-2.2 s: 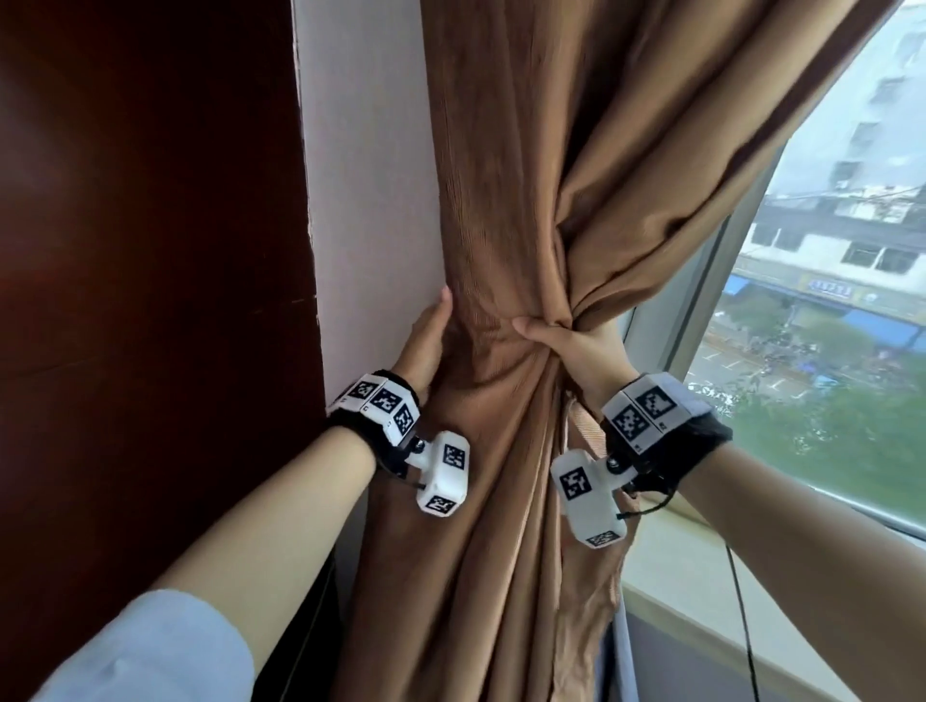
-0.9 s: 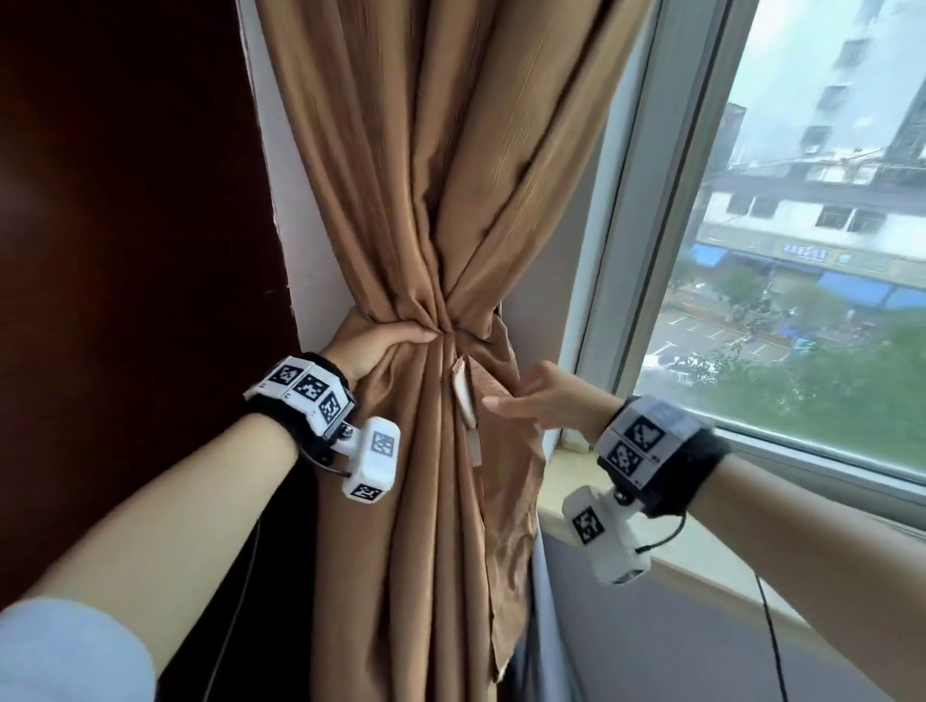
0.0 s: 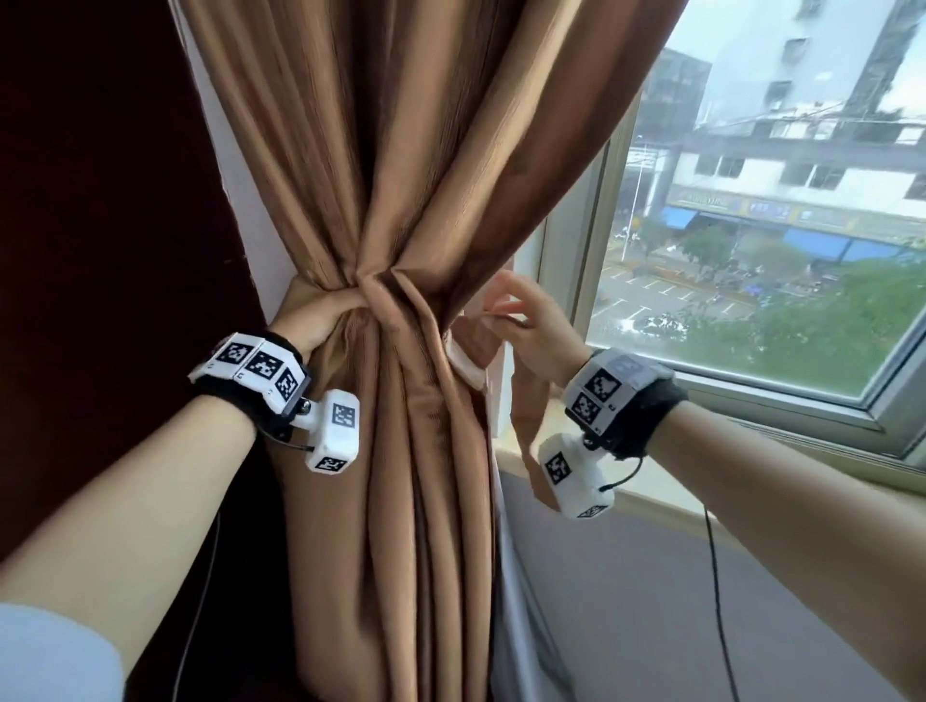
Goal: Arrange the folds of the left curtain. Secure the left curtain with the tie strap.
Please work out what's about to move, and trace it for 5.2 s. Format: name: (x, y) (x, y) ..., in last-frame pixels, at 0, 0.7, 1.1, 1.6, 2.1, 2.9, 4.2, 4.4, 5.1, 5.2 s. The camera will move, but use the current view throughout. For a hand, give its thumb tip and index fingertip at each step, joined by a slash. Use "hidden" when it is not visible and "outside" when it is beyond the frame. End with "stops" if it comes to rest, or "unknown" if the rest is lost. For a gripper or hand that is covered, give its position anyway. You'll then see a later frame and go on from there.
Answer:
brown curtain: (398, 297) (330, 303) (302, 295) (324, 297) (342, 298) (292, 286) (335, 299) (329, 299) (333, 310) (329, 311)
brown fabric tie strap: (521, 384) (417, 382) (399, 387) (462, 373) (446, 420) (446, 420) (490, 290) (508, 332) (435, 400) (436, 401)
left hand: (381, 293)/(373, 266) (351, 324)/(346, 287) (327, 303)/(315, 272) (333, 294)/(314, 257) (341, 304)/(323, 269) (312, 298)/(293, 275) (322, 301)/(309, 278) (317, 307)/(304, 283) stops
right hand: (481, 321)/(482, 308) (332, 299)/(341, 259) (338, 300)/(303, 277) (412, 329)/(393, 282) (374, 304)/(398, 253) (302, 270)/(339, 217) (518, 273)/(517, 277) (527, 323)/(512, 348) (445, 381)/(413, 363) (448, 383)/(416, 377)

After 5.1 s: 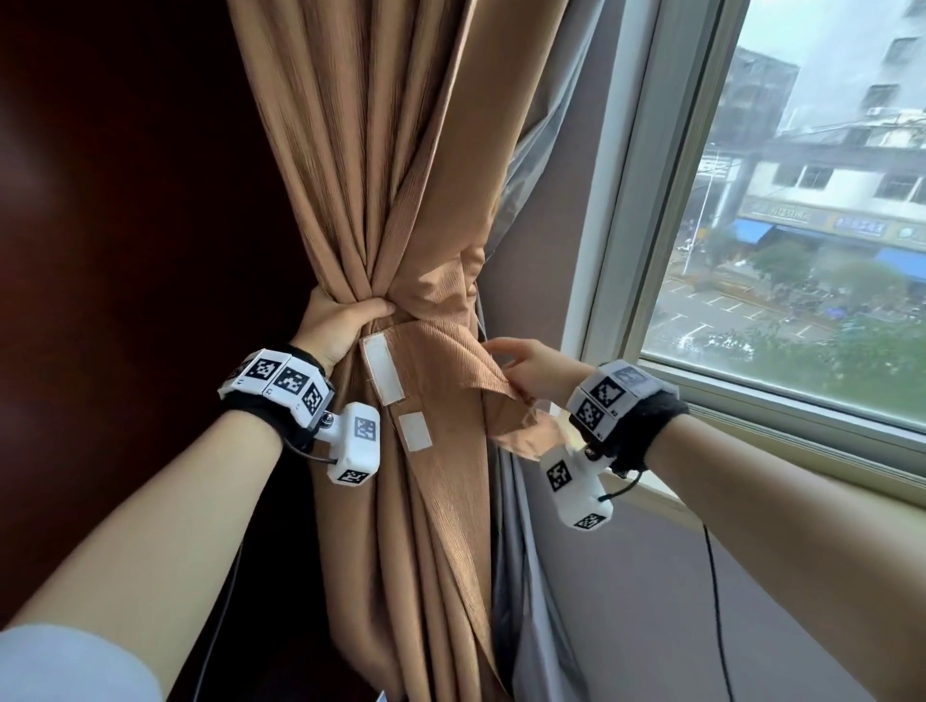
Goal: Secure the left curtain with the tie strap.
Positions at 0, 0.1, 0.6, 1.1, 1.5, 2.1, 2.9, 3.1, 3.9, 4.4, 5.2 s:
brown curtain: (405, 301) (402, 302) (418, 297) (417, 298) (411, 302) (403, 300) (362, 308) (398, 303) (473, 282) (479, 268) (480, 276)
brown fabric tie strap: (492, 391) (493, 392) (493, 394) (466, 444) (436, 449) (517, 337) (396, 388) (421, 376) (503, 335) (512, 338) hidden
left hand: (396, 304)/(381, 279) (393, 304)/(383, 280) (409, 298)/(397, 274) (407, 300)/(400, 277) (402, 303)/(394, 281) (396, 306)/(391, 280) (334, 338)/(354, 323) (380, 318)/(392, 292) (487, 303)/(453, 266) (504, 298)/(462, 267) (458, 290)/(418, 250)
right hand: (501, 374)/(473, 356) (505, 376)/(475, 369) (493, 393)/(476, 387) (475, 388)/(484, 391) (428, 418)/(428, 387) (541, 318)/(543, 318) (411, 283)/(399, 299) (410, 297)/(402, 300) (465, 289)/(458, 280) (439, 274)/(473, 246) (462, 274)/(484, 242)

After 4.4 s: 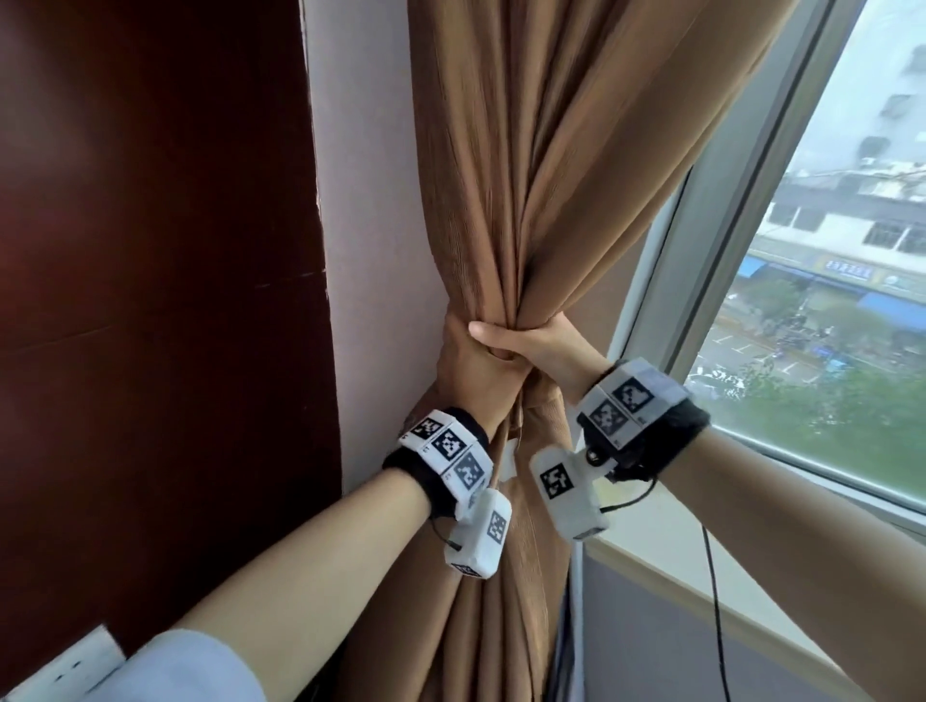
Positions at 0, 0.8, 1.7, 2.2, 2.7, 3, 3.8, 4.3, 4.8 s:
brown curtain: (509, 318) (515, 335) (506, 349) (492, 342) (451, 328) (415, 327) (303, 324) (376, 336) (379, 311)
brown fabric tie strap: (540, 402) hidden hidden (362, 377) (325, 361) (305, 355) (242, 347) (346, 365) (356, 357)
left hand: (535, 356)/(486, 312) (488, 352)/(438, 290) (431, 371)/(441, 361) (400, 351)/(392, 367) (343, 331)/(330, 333) (307, 348)/(296, 346) (299, 395)/(252, 426) (364, 365)/(357, 373) (369, 385)/(348, 393)
right hand: (467, 329)/(502, 290) (498, 337)/(524, 295) (515, 365)/(528, 323) (494, 353)/(513, 299) (453, 324)/(483, 284) (408, 306)/(447, 284) (268, 288)/(329, 260) (334, 361)/(390, 300) (340, 312)/(445, 285)

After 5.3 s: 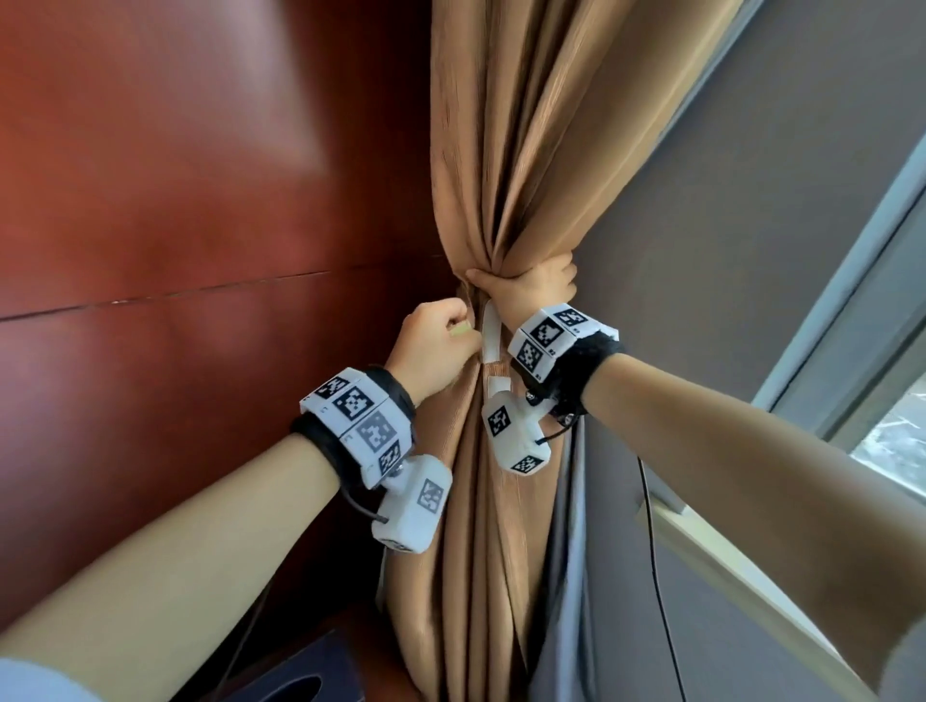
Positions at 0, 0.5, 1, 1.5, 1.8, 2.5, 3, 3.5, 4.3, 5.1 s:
brown curtain: (496, 272) (522, 282) (533, 291) (529, 291) (535, 290) (537, 298) (523, 294) (524, 296) (538, 316) (552, 323)
brown fabric tie strap: (467, 307) (500, 324) (507, 326) (510, 323) (517, 321) (519, 320) (494, 318) (500, 318) (527, 313) (536, 327)
left hand: (477, 338)/(452, 338) (509, 364)/(500, 361) (524, 351)/(514, 348) (520, 335)/(525, 340) (531, 337)/(533, 337) (520, 331)/(522, 323) (493, 357)/(485, 344) (506, 356)/(507, 366) (554, 336)/(503, 283) (562, 359)/(545, 311)
right hand: (466, 265)/(552, 258) (499, 281)/(587, 277) (507, 284)/(599, 282) (509, 281)/(597, 281) (514, 278)/(599, 280) (514, 320)/(590, 270) (506, 298)/(593, 264) (509, 294)/(596, 265) (531, 297)/(590, 263) (541, 305)/(597, 274)

